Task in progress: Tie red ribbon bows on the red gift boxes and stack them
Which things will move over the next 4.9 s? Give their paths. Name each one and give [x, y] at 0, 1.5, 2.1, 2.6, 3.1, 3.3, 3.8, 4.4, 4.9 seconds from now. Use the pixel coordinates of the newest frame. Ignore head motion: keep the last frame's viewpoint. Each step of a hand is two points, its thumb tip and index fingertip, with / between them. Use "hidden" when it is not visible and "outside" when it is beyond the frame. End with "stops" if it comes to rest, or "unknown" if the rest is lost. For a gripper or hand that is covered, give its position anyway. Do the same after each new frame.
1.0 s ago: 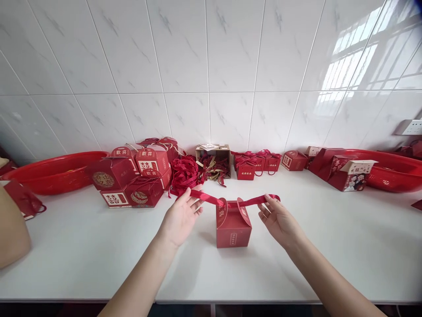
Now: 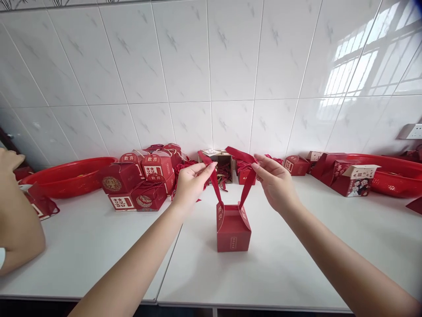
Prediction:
small red gift box: [233, 231] [233, 231] [233, 231] [233, 231] [233, 230] [234, 229] [235, 228] [236, 235] [236, 241]
red satin ribbon: [231, 207] [233, 176] [233, 179] [234, 177] [232, 216] [233, 216] [235, 216] [234, 222] [236, 224]
left hand: [216, 164]/[216, 165] [235, 164]/[235, 179] [231, 177]/[225, 190] [224, 186]/[226, 182] [179, 242]/[174, 245] [204, 220]/[199, 221] [227, 216]/[220, 218] [212, 236]/[216, 237] [232, 224]/[238, 221]
right hand: [254, 164]/[254, 156] [233, 166]/[238, 173] [239, 172]/[234, 176] [252, 177]/[242, 170] [287, 216]/[287, 220] [266, 208]/[264, 208] [243, 212]/[245, 207] [261, 224]/[274, 232] [239, 226]/[243, 233]

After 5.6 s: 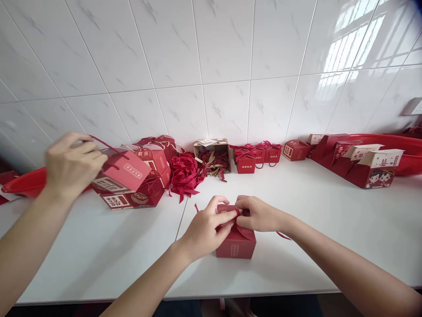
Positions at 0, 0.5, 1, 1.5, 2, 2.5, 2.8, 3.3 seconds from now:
small red gift box: [236, 236] [237, 241] [236, 237] [229, 232] [223, 222] [273, 183] [271, 165] [264, 163]
red satin ribbon: [236, 212] [237, 219] [234, 220] [228, 214] [225, 209] [277, 175] [274, 158] [265, 154]
left hand: [229, 221]/[241, 218] [229, 219]/[240, 228] [225, 221]/[220, 229] [214, 209]/[207, 221] [209, 203]/[210, 212] [223, 205]/[222, 191] [219, 207]/[222, 198] [219, 210]/[222, 198]
right hand: [240, 219]/[246, 220] [242, 233]/[248, 227] [246, 211]/[250, 213] [248, 214]/[252, 220] [244, 220]/[247, 214] [273, 190]/[285, 175] [267, 167]/[280, 159] [258, 165]/[268, 154]

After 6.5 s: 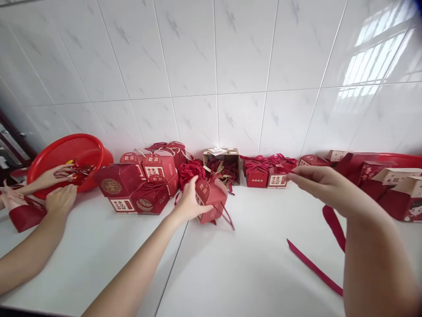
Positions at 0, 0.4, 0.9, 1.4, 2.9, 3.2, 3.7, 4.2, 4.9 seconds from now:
red gift box with rope handle: [210, 201] [230, 213] [235, 211] [237, 212] [240, 214] [240, 214] [239, 217] [240, 219] [240, 221]
red satin ribbon: [335, 238] [313, 243] [295, 232] [291, 231] [255, 196] [260, 203] [260, 222] [264, 222] [259, 220]
left hand: [211, 204]/[196, 175] [226, 209]/[223, 181] [228, 206]/[244, 197] [237, 204]/[244, 202] [231, 202]/[235, 202] [229, 198]/[234, 193] [228, 197]/[234, 188] [231, 200]/[236, 188] [230, 201]/[237, 193]
right hand: [289, 176]/[292, 187] [268, 196]/[269, 206] [255, 201]/[259, 211] [254, 202]/[258, 212] [313, 153]/[304, 157] [267, 168]/[266, 175] [238, 197]/[243, 206] [238, 200]/[244, 208] [237, 203]/[242, 210]

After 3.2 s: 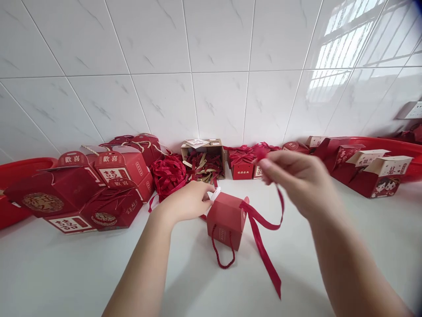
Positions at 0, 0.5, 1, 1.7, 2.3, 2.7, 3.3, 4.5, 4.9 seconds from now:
red gift box with rope handle: [227, 220] [226, 223] [228, 227] [228, 230] [227, 232] [229, 227] [233, 256] [239, 290] [239, 290]
red satin ribbon: [254, 214] [251, 226] [255, 227] [251, 226] [248, 229] [232, 205] [237, 231] [235, 249] [231, 248]
left hand: [213, 202]/[218, 193] [212, 200]/[218, 188] [215, 204]/[221, 187] [214, 207]/[222, 194] [218, 199]/[219, 207] [155, 155]/[155, 152] [226, 227]/[214, 230] [192, 279]/[199, 263] [169, 267]/[167, 258]
right hand: [260, 165]/[259, 174] [224, 198]/[230, 209] [225, 203]/[231, 212] [223, 208]/[230, 215] [218, 205]/[225, 213] [235, 180]/[237, 181] [247, 232]/[250, 240] [278, 240]/[267, 239] [278, 243]/[280, 243]

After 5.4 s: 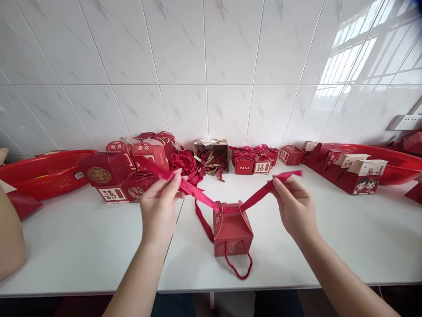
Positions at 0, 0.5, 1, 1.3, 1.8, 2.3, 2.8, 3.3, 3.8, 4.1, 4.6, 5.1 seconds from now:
red gift box with rope handle: [233, 232] [233, 232] [233, 232] [233, 232] [233, 232] [234, 228] [236, 227] [238, 228] [245, 240] stops
red satin ribbon: [231, 210] [235, 197] [243, 171] [244, 187] [237, 192] [233, 214] [235, 212] [236, 216] [239, 220] [241, 223] stops
left hand: [181, 177]/[181, 172] [227, 154]/[227, 153] [240, 175]/[242, 187] [239, 187]/[243, 196] [234, 190]/[238, 198] [160, 243]/[166, 244] [225, 213]/[216, 214] [211, 220]/[209, 224] [233, 215]/[225, 238] [234, 227]/[237, 236] [238, 231]/[235, 242] [233, 229]/[238, 232]
right hand: [274, 181]/[274, 180] [254, 157]/[253, 159] [247, 176]/[241, 180] [250, 183]/[241, 188] [252, 192]/[239, 188] [296, 214]/[298, 221] [246, 209]/[251, 213] [266, 221]/[275, 229] [252, 211]/[250, 222] [247, 216]/[249, 231] [247, 214]/[247, 229] [236, 226]/[240, 234]

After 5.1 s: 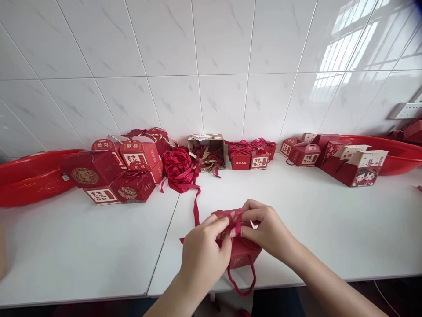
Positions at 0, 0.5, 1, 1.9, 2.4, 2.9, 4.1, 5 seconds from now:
red gift box with rope handle: [239, 242] [236, 241] [238, 241] [233, 243] [232, 238] [266, 195] [275, 157] [273, 159]
red satin ribbon: [235, 224] [232, 220] [237, 219] [231, 226] [233, 221] [266, 184] [274, 150] [272, 150]
red gift box with cartoon couple and cream top: hidden hidden hidden hidden hidden hidden [161, 176] [153, 184]
left hand: [227, 230]/[232, 233] [225, 231]/[233, 219] [224, 221]/[237, 225] [222, 223]/[215, 235] [212, 221]/[208, 225] [227, 207]/[224, 192] [216, 205]/[214, 195] [153, 183]/[151, 186]
right hand: [229, 227]/[234, 235] [239, 228]/[241, 229] [244, 229]/[250, 222] [252, 220]/[253, 223] [257, 225]/[263, 227] [266, 202]/[267, 188] [273, 161]/[275, 161] [251, 179]/[252, 171]

